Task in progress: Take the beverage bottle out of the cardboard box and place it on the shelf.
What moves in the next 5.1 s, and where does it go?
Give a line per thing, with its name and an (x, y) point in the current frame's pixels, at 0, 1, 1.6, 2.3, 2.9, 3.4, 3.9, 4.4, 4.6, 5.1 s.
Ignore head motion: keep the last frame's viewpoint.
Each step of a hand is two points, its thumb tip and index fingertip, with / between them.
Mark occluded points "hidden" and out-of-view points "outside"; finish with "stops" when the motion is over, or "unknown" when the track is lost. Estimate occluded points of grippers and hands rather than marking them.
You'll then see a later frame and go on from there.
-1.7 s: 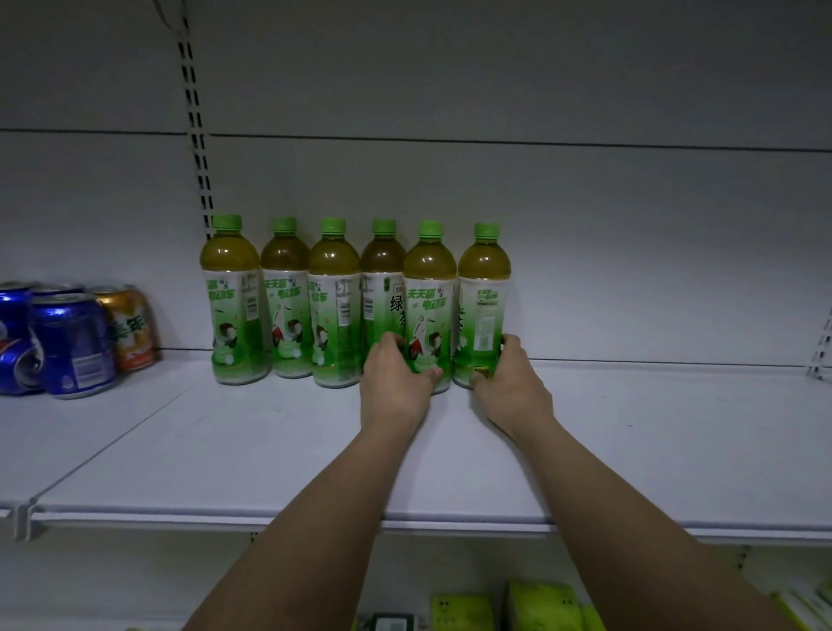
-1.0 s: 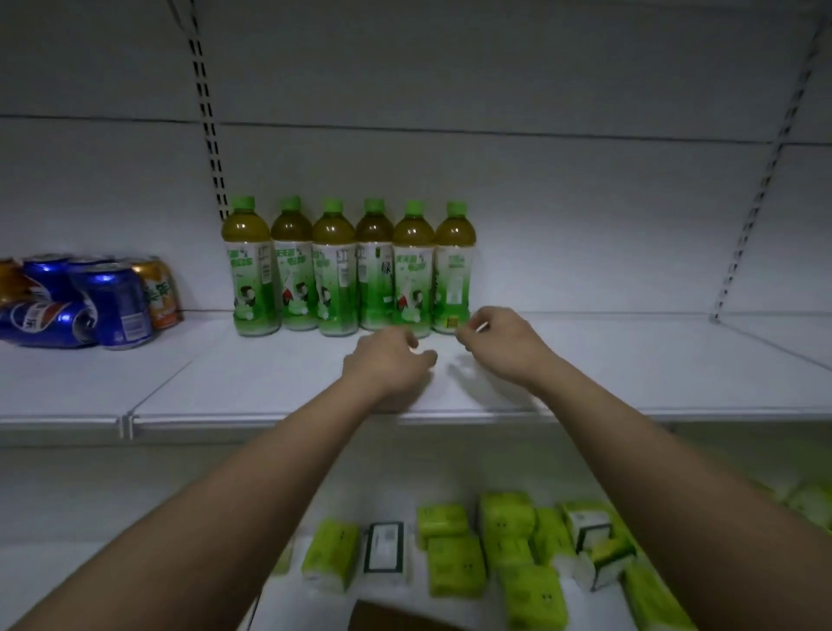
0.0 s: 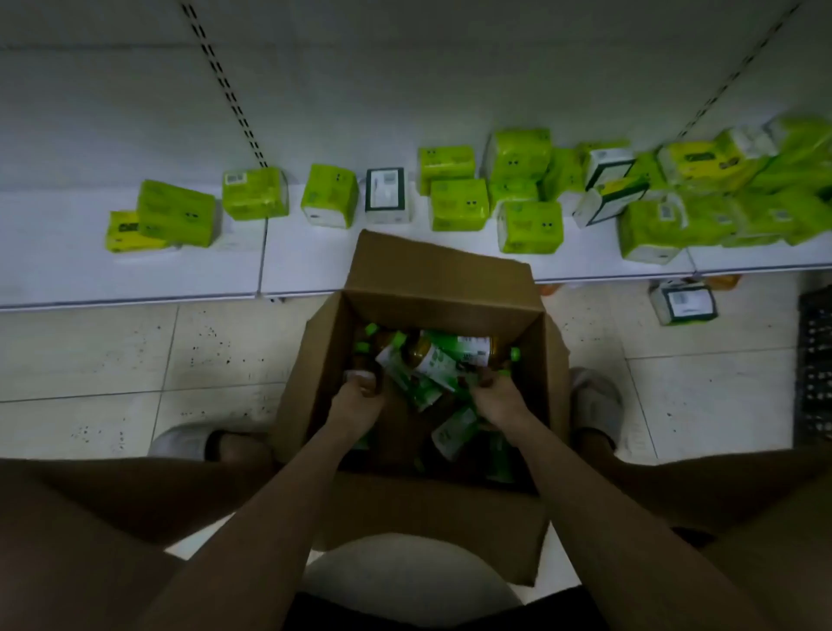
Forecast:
green tea bottle with green cap: (438, 366) (440, 354) (408, 303) (177, 4) hidden hidden hidden hidden hidden outside
green tea bottle with green cap: (459, 429) (463, 422) (461, 378) (453, 1) hidden hidden hidden hidden hidden outside
left hand: (382, 392)/(379, 387) (439, 341)/(398, 351) (423, 305)/(385, 281) outside unknown
right hand: (467, 382)/(464, 387) (466, 430)/(450, 405) (460, 408)/(466, 374) (409, 89)/(467, 11) unknown

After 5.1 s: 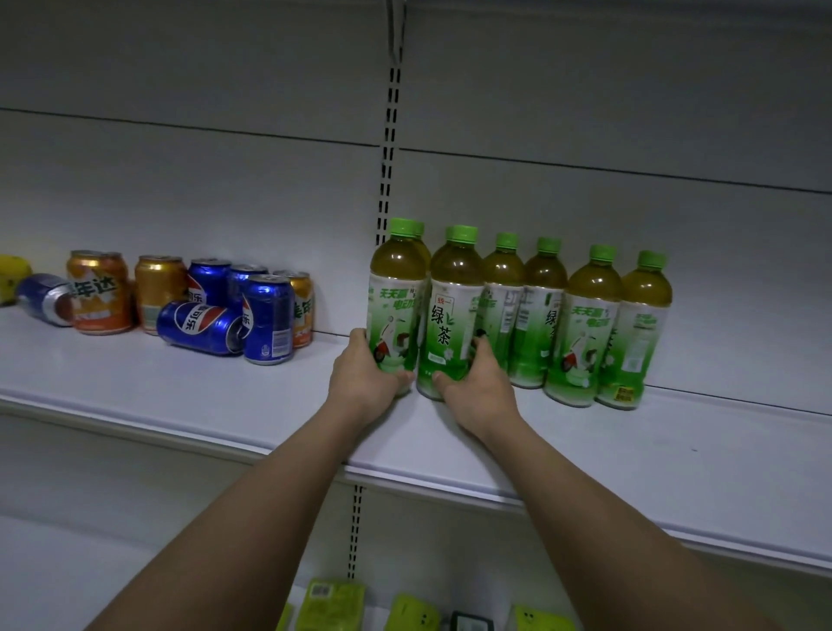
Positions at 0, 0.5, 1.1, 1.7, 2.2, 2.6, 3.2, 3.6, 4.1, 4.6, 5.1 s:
left hand: (413, 374)/(382, 341) (414, 371)/(363, 333) (405, 361)/(355, 341) (479, 512)/(468, 520) outside outside outside outside outside outside outside
right hand: (432, 372)/(457, 337) (422, 378)/(446, 337) (435, 380)/(460, 354) (502, 504)/(501, 529) outside outside outside outside outside outside outside

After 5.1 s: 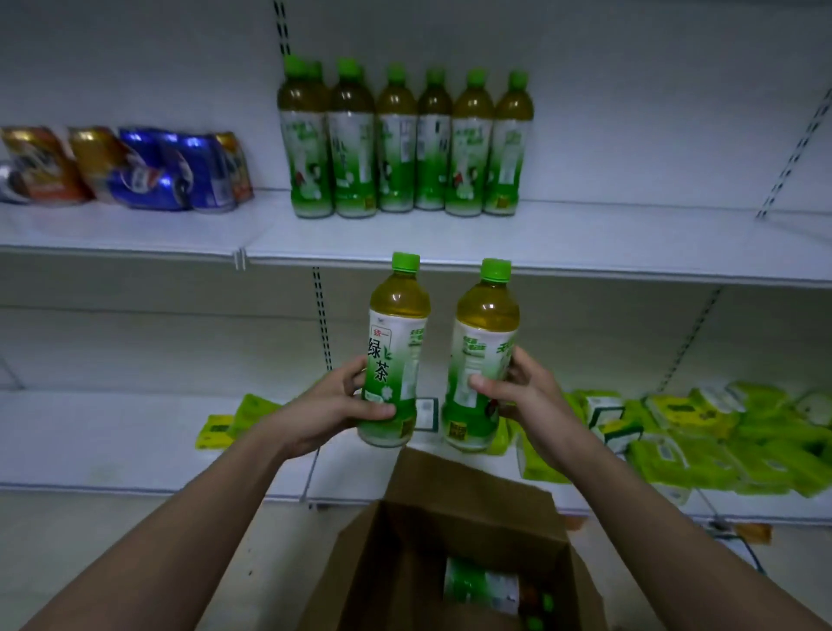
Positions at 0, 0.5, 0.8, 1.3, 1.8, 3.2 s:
green tea bottle with green cap: (394, 353) (371, 173) (382, 175) (388, 178) (389, 172) (392, 157)
green tea bottle with green cap: (480, 356) (469, 211) (460, 190) (454, 180) (452, 176) (436, 158)
left hand: (399, 420)/(402, 368) (390, 235)/(373, 185) (401, 226)/(378, 175) (410, 222)/(376, 185) (409, 214)/(370, 191) (395, 196)/(370, 177)
right hand: (470, 384)/(472, 352) (454, 220)/(478, 181) (444, 188)/(470, 150) (438, 179)/(455, 147) (440, 216)/(457, 193) (435, 197)/(449, 185)

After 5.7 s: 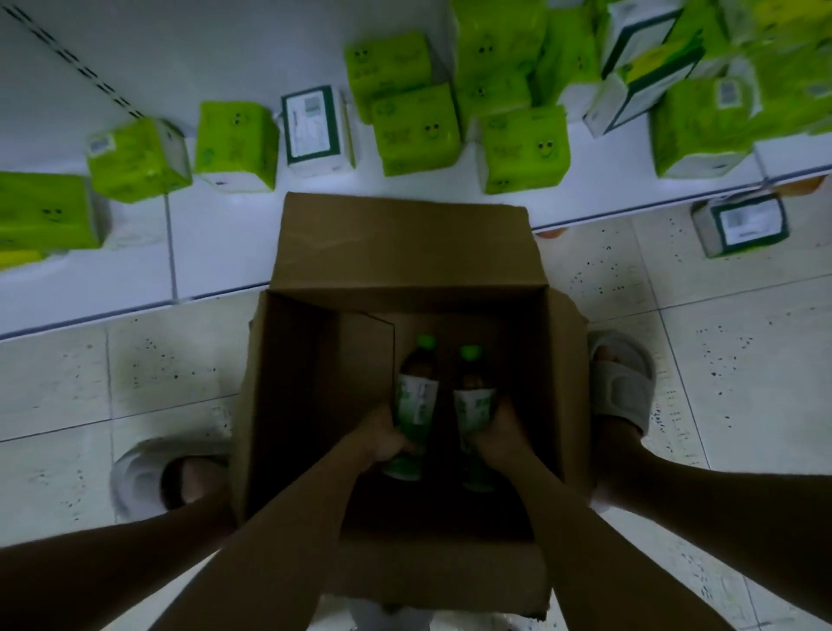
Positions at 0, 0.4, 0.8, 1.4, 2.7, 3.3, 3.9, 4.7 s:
green tea bottle with green cap: (413, 409) (349, 381) (227, 322) hidden hidden hidden hidden hidden
green tea bottle with green cap: (474, 416) (434, 389) (357, 341) hidden hidden hidden hidden hidden
left hand: (427, 453)/(417, 412) (370, 435)/(347, 385) (271, 401)/(236, 319) unknown
right hand: (450, 413)/(476, 381) (422, 420)/(445, 371) (351, 386)/(362, 316) unknown

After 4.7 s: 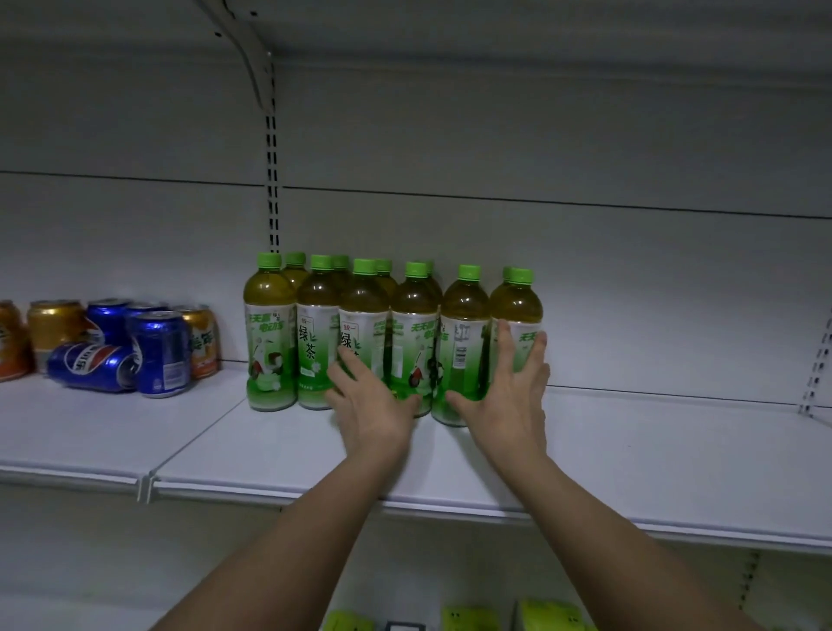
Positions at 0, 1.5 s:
left hand: (418, 394)/(338, 344) (359, 382)/(256, 324)

